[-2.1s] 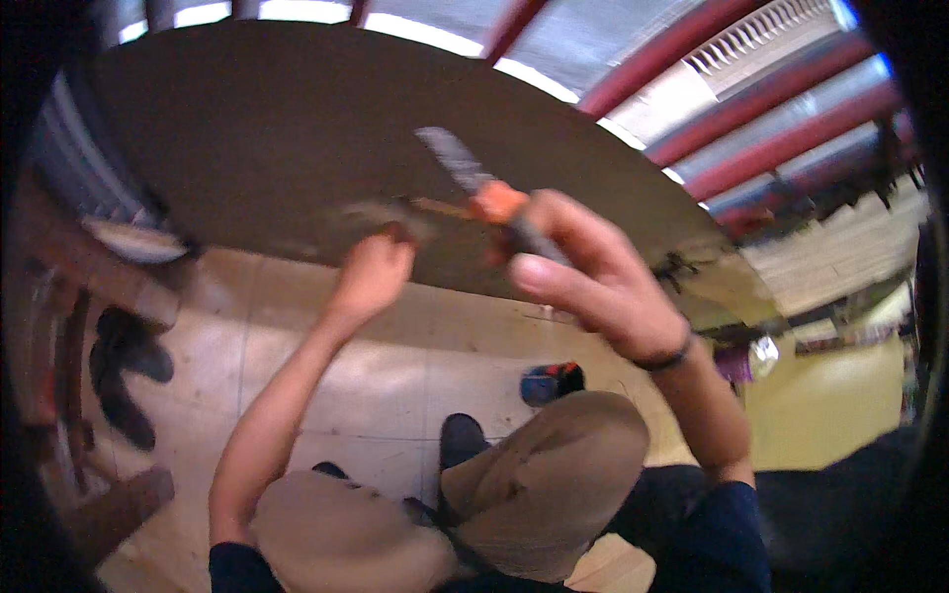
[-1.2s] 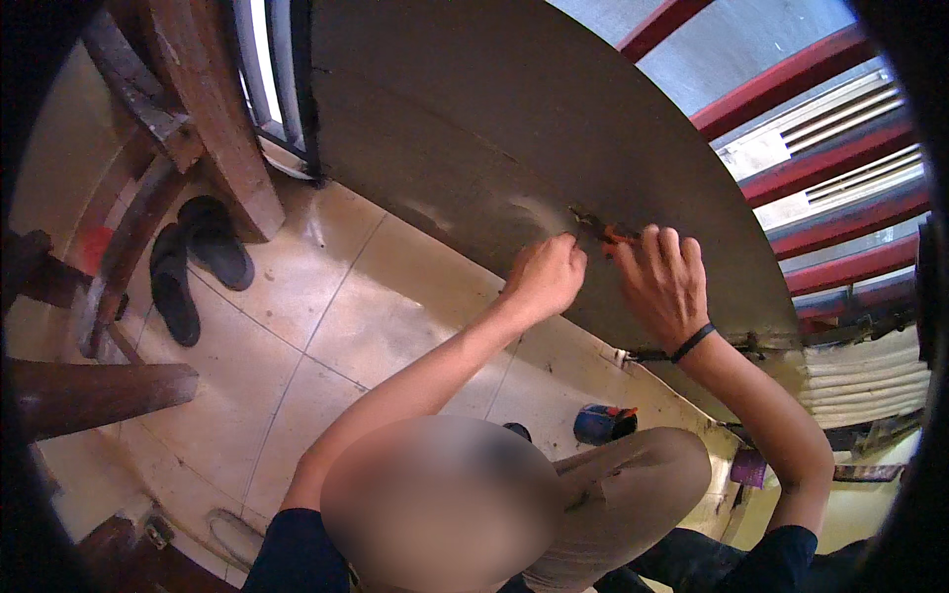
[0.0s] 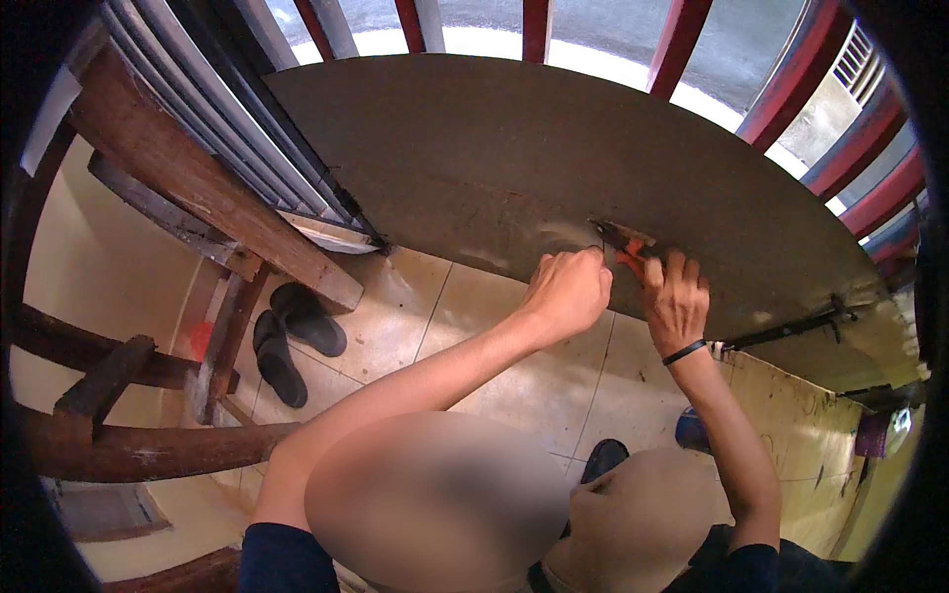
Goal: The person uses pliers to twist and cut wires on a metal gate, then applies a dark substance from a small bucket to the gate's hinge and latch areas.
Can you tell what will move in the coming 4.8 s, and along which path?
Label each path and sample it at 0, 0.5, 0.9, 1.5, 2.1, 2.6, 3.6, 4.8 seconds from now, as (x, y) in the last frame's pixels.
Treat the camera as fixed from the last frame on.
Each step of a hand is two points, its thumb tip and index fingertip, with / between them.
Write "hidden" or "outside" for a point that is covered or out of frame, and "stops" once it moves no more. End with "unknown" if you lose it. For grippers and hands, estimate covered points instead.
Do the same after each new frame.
orange-handled pliers: (633, 254) (617, 258) (592, 328) (543, 398) (650, 386) (790, 427) (689, 394) (683, 356)
short bent piece of wire: hidden hidden hidden (521, 362) (667, 353) hidden hidden hidden
left hand: (600, 269)/(591, 276) (598, 261)/(584, 272) (595, 262)/(579, 270) (498, 365)/(483, 365) (610, 392)/(602, 399) (628, 260)/(666, 225) (623, 209)/(696, 172) (540, 232)/(594, 211)
right hand: (645, 268)/(655, 263) (617, 292)/(639, 269) (572, 326)/(568, 306) (552, 429)/(556, 397) (641, 411)/(634, 368) (794, 421)/(789, 409) (698, 387)/(681, 382) (690, 352)/(676, 344)

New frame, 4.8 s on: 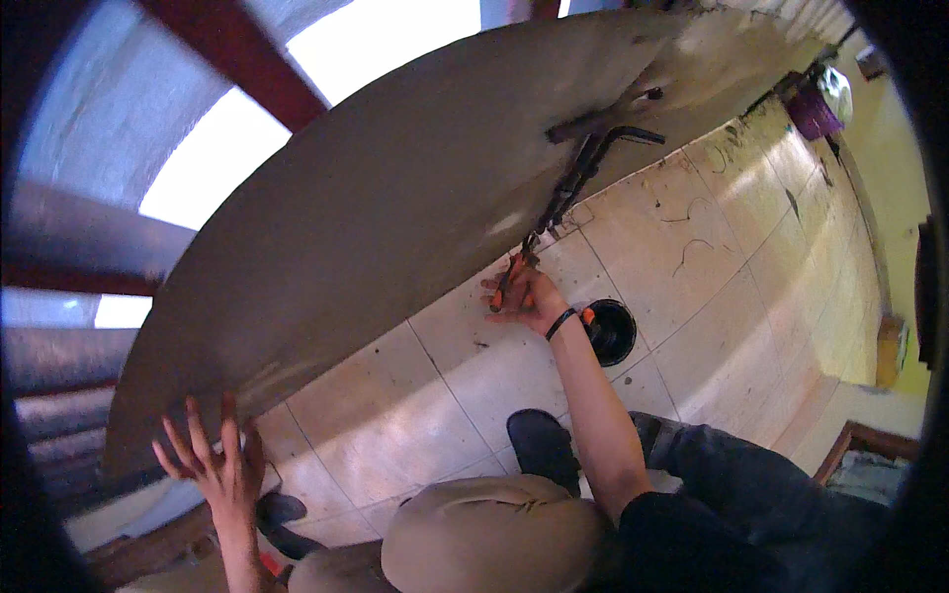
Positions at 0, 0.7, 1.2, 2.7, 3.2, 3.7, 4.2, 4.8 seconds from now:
orange-handled pliers: (513, 277) (523, 265) (527, 260) (518, 270) (526, 264) (521, 296) (526, 302) (411, 399)
left hand: (235, 426)/(224, 398) (278, 501)/(225, 481) (251, 435)/(209, 389) (256, 427)/(200, 376) unknown
right hand: (515, 270)/(497, 272) (517, 250)/(507, 266) (513, 263)/(520, 274) (520, 265)/(508, 264) (510, 259)/(510, 274) (500, 296)/(499, 306) (512, 290)/(504, 292) (419, 424)/(413, 403)

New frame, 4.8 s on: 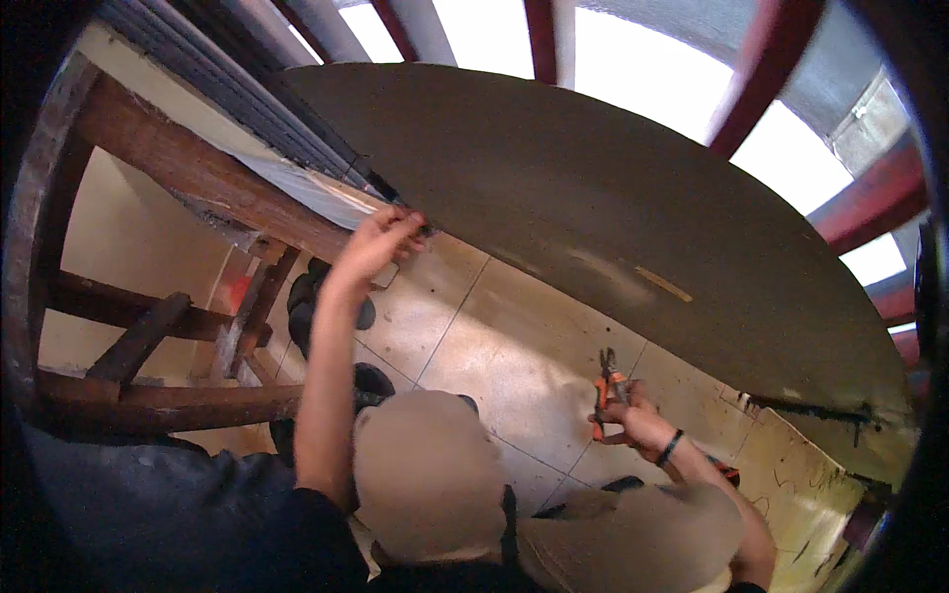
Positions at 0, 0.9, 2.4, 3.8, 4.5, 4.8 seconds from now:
orange-handled pliers: (609, 391) (403, 225) hidden (416, 236) (387, 189) (394, 191)
left hand: (414, 219)/(417, 224) (370, 176)/(385, 178) (379, 176)/(382, 176) (394, 231)/(422, 224) (383, 193)/(401, 190) (389, 195)/(406, 206)
right hand: (598, 412)/(599, 393) (401, 202)/(397, 219) (381, 171)/(370, 161) (416, 239)/(426, 245) (386, 187)/(403, 199) (395, 192)/(394, 197)

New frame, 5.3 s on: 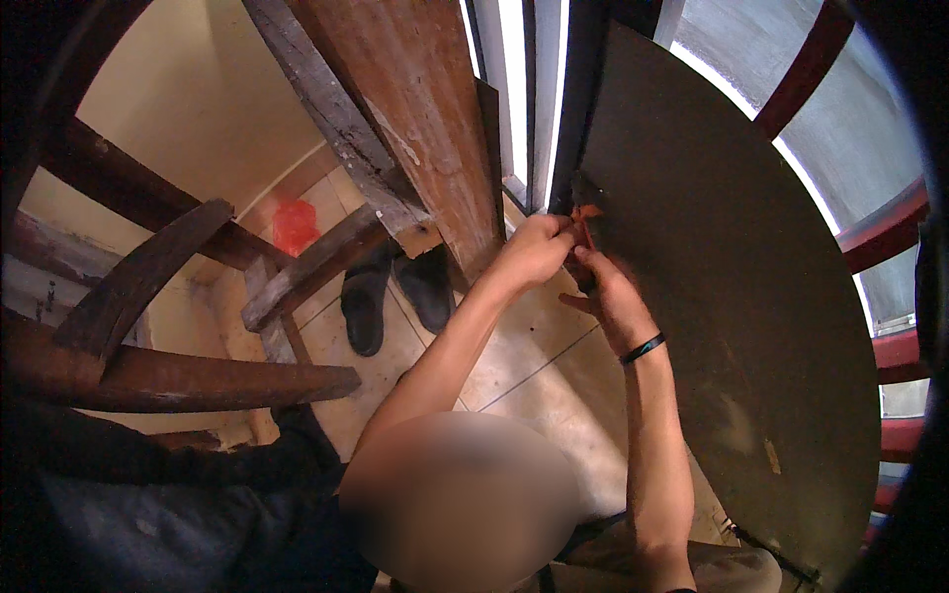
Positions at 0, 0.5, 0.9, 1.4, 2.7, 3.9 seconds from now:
orange-handled pliers: (583, 225) (585, 222) (581, 227) (572, 229) (569, 338) (554, 297)
left hand: (575, 230)/(585, 236) (573, 234)/(585, 223) (559, 218)/(528, 190) (556, 266)/(535, 236) (518, 328)/(515, 326) (524, 437)/(508, 405)
right hand: (581, 247)/(570, 256) (575, 242)/(569, 248) (563, 231)/(565, 249) (565, 235)/(549, 267) (560, 370)/(563, 346) (547, 301)/(544, 298)

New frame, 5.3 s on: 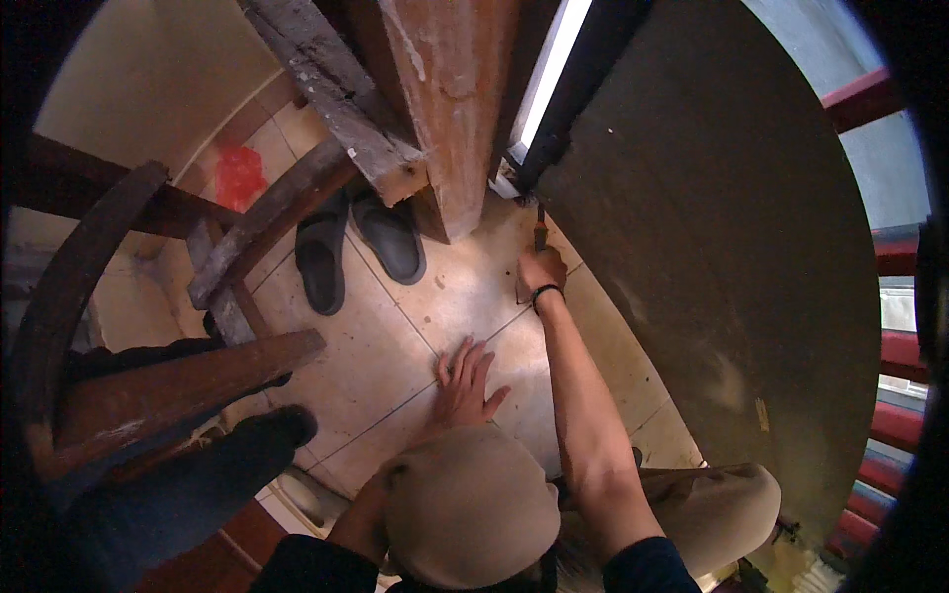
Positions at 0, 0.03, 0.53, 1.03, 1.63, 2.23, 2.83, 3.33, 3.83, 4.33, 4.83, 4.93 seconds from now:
orange-handled pliers: (540, 239) (535, 244) (522, 238) (514, 232) (518, 237) (527, 277) (561, 344) (550, 353) (603, 372) (647, 444) stops
left hand: (508, 390)/(491, 355) (508, 390)/(490, 355) (504, 386)/(488, 353) (504, 387)/(488, 354) (503, 388)/(490, 357) (502, 388)/(487, 357) (675, 291)/(700, 211) (800, 216)/(856, 209) (861, 345)/(897, 335) (861, 358)/(898, 341) (852, 349)/(892, 323) (851, 352)/(889, 327)
right hand: (531, 241)/(534, 259) (531, 248)/(534, 268) (512, 241)/(507, 247) (514, 222)/(507, 232) (519, 213)/(510, 232) (517, 288)/(519, 307) (559, 366)/(570, 359) (559, 369)/(563, 363) (594, 378)/(583, 376) (647, 439)/(638, 438) (651, 433)/(639, 425) (651, 435)/(640, 428)

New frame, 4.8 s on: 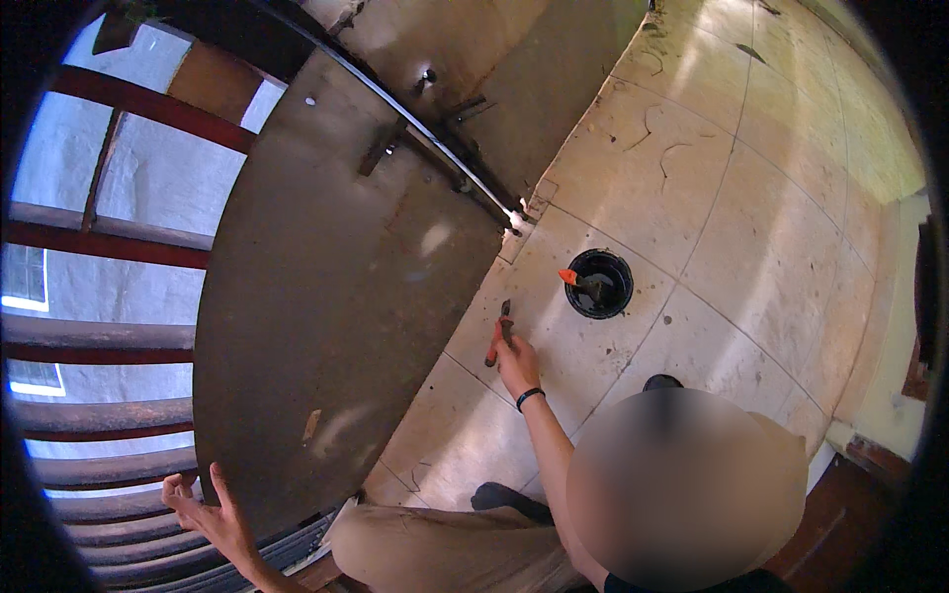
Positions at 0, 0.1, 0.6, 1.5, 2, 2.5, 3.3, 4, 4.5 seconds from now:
large dark metal sheet: (326, 311) (326, 311) (330, 309) (319, 304) (323, 303) (350, 324) (349, 342) (382, 354) (457, 380)
black metal drop bolt: (440, 166) (440, 166) (440, 166) (456, 172) (481, 168) (462, 169) (477, 179) stops
left hand: (205, 467)/(175, 471) (206, 465)/(177, 467) (211, 476)/(204, 472) (213, 468)/(210, 469) (212, 472)/(213, 473) (222, 497)/(223, 498) (231, 534)/(234, 536) (242, 554)/(247, 556) (300, 551)/(293, 548)
right hand: (494, 338)/(496, 348) (499, 334)/(501, 342) (476, 317)/(498, 310) (374, 153)/(392, 174) (415, 137)/(426, 151) (444, 105)/(457, 119) (466, 130)/(472, 144) (491, 134)/(511, 129) (373, 445)/(452, 398)

